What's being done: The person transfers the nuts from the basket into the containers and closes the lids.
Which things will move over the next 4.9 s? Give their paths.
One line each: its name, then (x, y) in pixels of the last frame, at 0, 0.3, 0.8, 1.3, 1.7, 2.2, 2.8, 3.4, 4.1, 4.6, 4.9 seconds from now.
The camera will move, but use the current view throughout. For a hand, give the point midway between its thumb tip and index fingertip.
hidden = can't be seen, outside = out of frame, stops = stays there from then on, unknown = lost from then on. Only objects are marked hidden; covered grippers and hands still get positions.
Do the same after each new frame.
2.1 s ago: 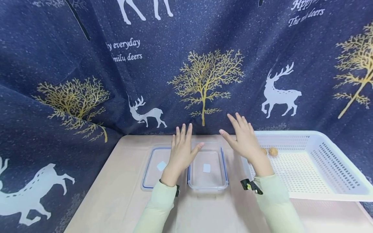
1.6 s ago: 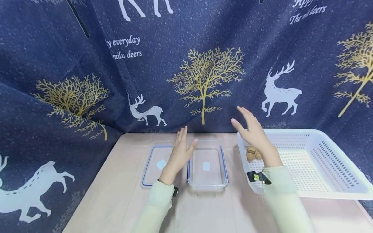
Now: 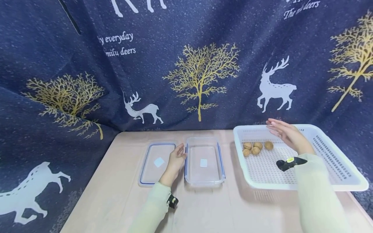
brown walnut: (269, 146) (269, 146) (269, 146) (269, 146) (269, 147) (266, 148) (267, 145) (266, 141) (259, 136) (250, 131) (245, 129)
right hand: (271, 122) (276, 128) (277, 136) (272, 140) (270, 144) (266, 146) (268, 142) (267, 140) (261, 135) (253, 129) (247, 126)

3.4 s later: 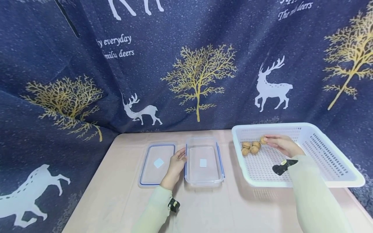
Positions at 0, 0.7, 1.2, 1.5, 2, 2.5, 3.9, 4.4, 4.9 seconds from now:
brown walnut: (263, 140) (256, 135) (248, 130) (243, 128) (231, 127) (218, 128) (195, 156) (193, 162) (197, 170)
right hand: (265, 139) (259, 134) (251, 128) (245, 126) (233, 125) (219, 126) (196, 155) (193, 160) (195, 162)

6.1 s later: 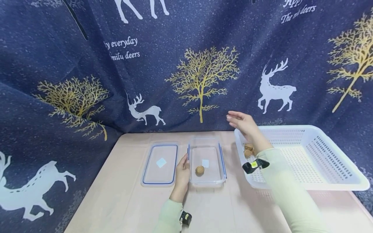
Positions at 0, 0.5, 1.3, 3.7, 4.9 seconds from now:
brown walnut: (259, 146) (259, 146) (259, 146) (259, 146) (257, 135)
right hand: (228, 115) (247, 114) (258, 133) (260, 148) (260, 136)

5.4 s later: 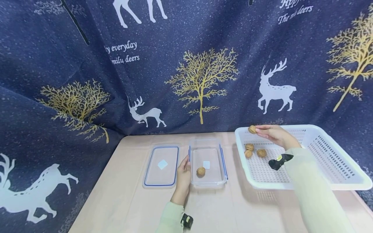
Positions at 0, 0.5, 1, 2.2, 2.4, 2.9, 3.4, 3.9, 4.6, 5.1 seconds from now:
brown walnut: (252, 129) (242, 124) (224, 122) (199, 141) (198, 145) (197, 152) (197, 157) stops
right hand: (255, 130) (244, 125) (227, 122) (201, 140) (200, 144) (198, 152) (198, 157) (198, 156) (200, 139) (214, 124)

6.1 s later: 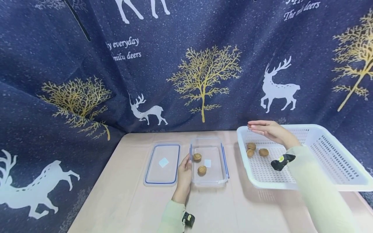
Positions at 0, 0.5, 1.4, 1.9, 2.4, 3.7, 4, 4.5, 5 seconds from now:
brown walnut: (263, 152) (263, 152) (263, 152) hidden hidden (248, 131) (243, 125) (229, 120) (215, 120)
right hand: (251, 126) (263, 138) (265, 152) unknown

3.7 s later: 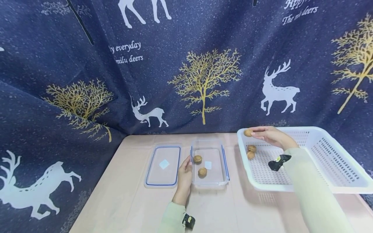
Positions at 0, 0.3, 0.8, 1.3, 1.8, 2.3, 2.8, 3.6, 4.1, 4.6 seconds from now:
brown walnut: (248, 133) (243, 127) (230, 122) (216, 122) (204, 130) (200, 138) (198, 144) (199, 149) (198, 152) (198, 152)
right hand: (251, 132) (246, 127) (232, 121) (217, 122) (206, 130) (201, 138) (199, 144) (200, 149) (200, 148) (200, 140)

